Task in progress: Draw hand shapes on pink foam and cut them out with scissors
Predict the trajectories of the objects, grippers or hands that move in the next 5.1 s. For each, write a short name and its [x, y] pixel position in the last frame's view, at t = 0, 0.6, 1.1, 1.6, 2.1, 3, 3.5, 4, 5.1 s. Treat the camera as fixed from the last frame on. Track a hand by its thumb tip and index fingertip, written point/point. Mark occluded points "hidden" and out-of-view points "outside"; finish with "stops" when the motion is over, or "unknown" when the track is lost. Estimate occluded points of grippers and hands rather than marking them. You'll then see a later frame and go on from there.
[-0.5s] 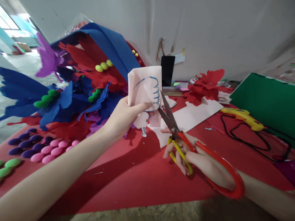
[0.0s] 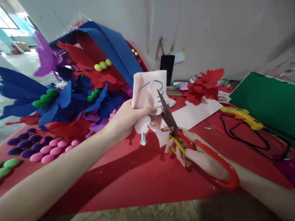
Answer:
left hand: [160, 112]/[157, 110] [163, 115]/[158, 114] [164, 115]/[158, 113] [164, 115]/[159, 112] [160, 116]/[155, 109] [156, 119]/[154, 114] [162, 118]/[160, 111] [162, 122]/[159, 115] [163, 107]/[158, 111]

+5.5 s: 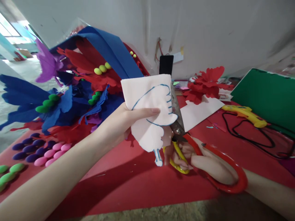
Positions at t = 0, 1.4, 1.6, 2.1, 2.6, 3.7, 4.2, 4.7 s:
left hand: [163, 112]/[161, 106] [161, 112]/[170, 109] [164, 113]/[173, 114] [143, 86]/[153, 85] [155, 108]/[153, 114] [161, 109]/[160, 117] [163, 113]/[167, 115] [152, 113]/[153, 116]
right hand: [177, 164]/[172, 161] [187, 163]/[174, 158] [182, 158]/[172, 154] [186, 157]/[181, 160] [187, 168]/[175, 166] [169, 157]/[165, 158] unknown

